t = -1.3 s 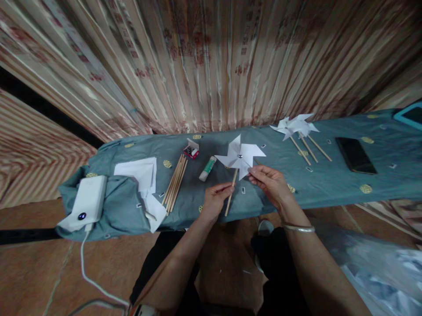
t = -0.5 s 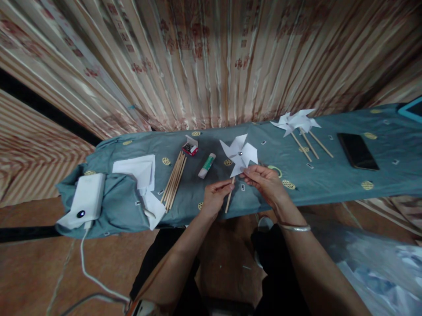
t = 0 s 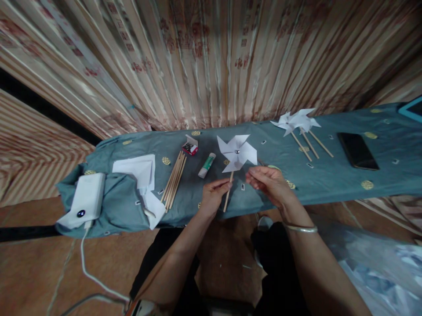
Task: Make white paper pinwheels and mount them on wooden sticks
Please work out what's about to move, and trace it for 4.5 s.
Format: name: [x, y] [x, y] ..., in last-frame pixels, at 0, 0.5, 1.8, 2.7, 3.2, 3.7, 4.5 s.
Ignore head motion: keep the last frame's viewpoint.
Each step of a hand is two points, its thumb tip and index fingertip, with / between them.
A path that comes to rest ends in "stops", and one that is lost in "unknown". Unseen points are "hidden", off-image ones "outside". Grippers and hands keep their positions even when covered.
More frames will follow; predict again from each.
white paper pinwheel on a wooden stick: [235, 160] [244, 163] [239, 160] [238, 162] [244, 166] [242, 165] [239, 162]
left hand: [235, 184]/[233, 180] [239, 188]/[236, 184] [236, 186]/[234, 182] [235, 187]/[233, 182] [239, 192]/[236, 187] [237, 190]/[234, 186] [234, 188]/[233, 184]
right hand: [249, 170]/[247, 176] [265, 161]/[266, 161] [246, 170]/[248, 173] [258, 161]/[255, 171] [259, 160]/[262, 160] [257, 163]/[260, 166] [249, 169]/[252, 171]

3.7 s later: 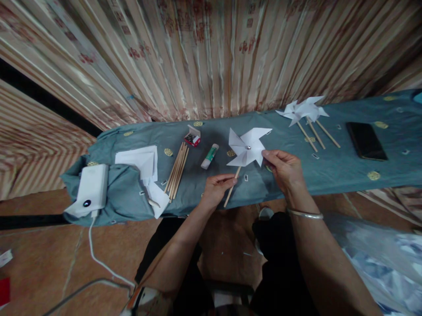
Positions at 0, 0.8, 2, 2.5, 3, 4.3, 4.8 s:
white paper pinwheel on a wooden stick: [246, 155] [242, 152] [239, 152] [235, 148] [250, 155] [246, 154] [244, 152]
right hand: [262, 153]/[264, 156] [253, 159]/[256, 161] [237, 168]/[237, 172] [264, 157]/[260, 164] [276, 143]/[268, 147] [264, 151]/[263, 154] [256, 154]/[256, 156]

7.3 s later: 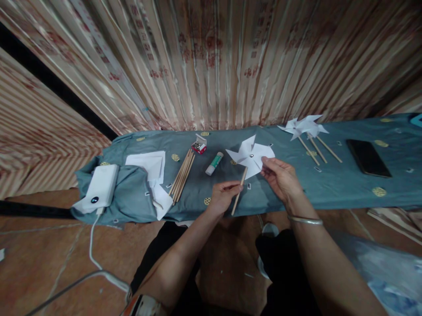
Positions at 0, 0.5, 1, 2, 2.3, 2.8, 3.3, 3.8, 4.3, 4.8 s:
white paper pinwheel on a wooden stick: [249, 162] [248, 161] [248, 161] [245, 158] [241, 155] [248, 162] [244, 159] [242, 158] [243, 157] [242, 153]
left hand: [246, 187]/[244, 184] [245, 185]/[243, 182] [245, 185]/[243, 182] [242, 182]/[240, 180] [240, 181]/[237, 178] [244, 187]/[242, 184] [242, 184]/[239, 182] [240, 183]/[239, 181] [242, 182]/[240, 180] [243, 178]/[242, 176]
right hand: [262, 160]/[264, 163] [260, 159]/[263, 161] [260, 160]/[262, 162] [247, 163]/[245, 171] [253, 163]/[252, 173] [268, 157]/[268, 158] [262, 162]/[264, 163] [258, 165]/[259, 166] [253, 167]/[254, 168] [244, 175]/[246, 180]

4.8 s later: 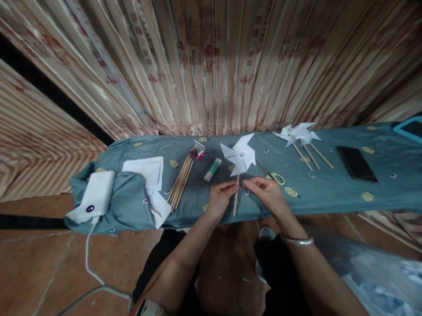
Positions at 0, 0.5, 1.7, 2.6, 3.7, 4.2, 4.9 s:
white paper pinwheel on a wooden stick: [241, 162] [233, 157] [288, 134] [285, 143] stops
left hand: [242, 186]/[240, 184] [239, 180]/[237, 178] [243, 185]/[240, 181] [244, 187]/[242, 183] [210, 223]/[212, 225] [241, 257]/[245, 255] [237, 250]/[240, 250]
right hand: [242, 183]/[245, 188] [235, 196]/[238, 201] [295, 161]/[301, 160] [294, 161]/[304, 160] outside [159, 186]/[157, 186] [160, 188]/[163, 190]

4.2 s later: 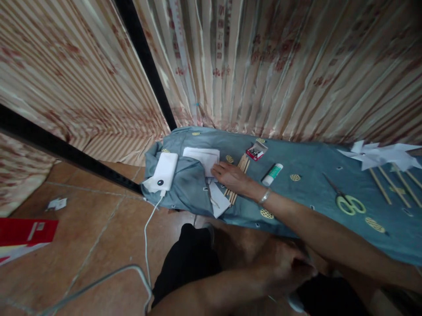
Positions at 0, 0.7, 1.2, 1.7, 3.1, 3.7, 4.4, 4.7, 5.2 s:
white paper square: [206, 160] [211, 162] [298, 185] [306, 206] [292, 198] [291, 197] [294, 197] stops
left hand: [316, 274]/[317, 273] [311, 265]/[314, 266] [302, 243]/[308, 246] [298, 224]/[302, 217] [293, 228]/[300, 213] [295, 228]/[300, 212] [294, 229]/[298, 212] [293, 229]/[298, 212] [290, 228]/[298, 212]
right hand: [219, 175]/[214, 174] [219, 177]/[220, 179] [332, 190]/[323, 186] [323, 232]/[307, 225] [302, 196]/[299, 197] [303, 195]/[300, 196] [301, 196]/[301, 192] [307, 202]/[308, 193] [309, 205]/[311, 195]

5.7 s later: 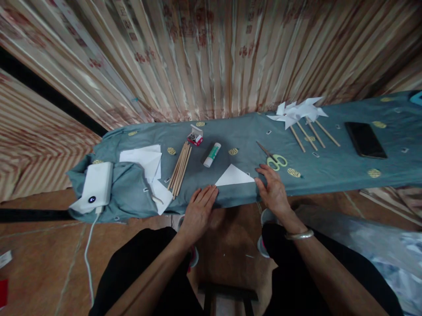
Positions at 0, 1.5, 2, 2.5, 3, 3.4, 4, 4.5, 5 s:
left hand: [212, 207]/[219, 190] [230, 191]/[232, 174] [234, 192]/[236, 185] [232, 193]/[233, 191] [226, 195]/[228, 195] [222, 193]/[224, 196] [237, 206]/[238, 187] stops
right hand: [256, 177]/[254, 170] [248, 180]/[245, 180] [252, 177]/[250, 178] [258, 191]/[243, 180] [246, 188]/[243, 189] [240, 179]/[239, 180] [238, 177]/[238, 178] [238, 176]/[238, 178] [237, 180]/[238, 175]

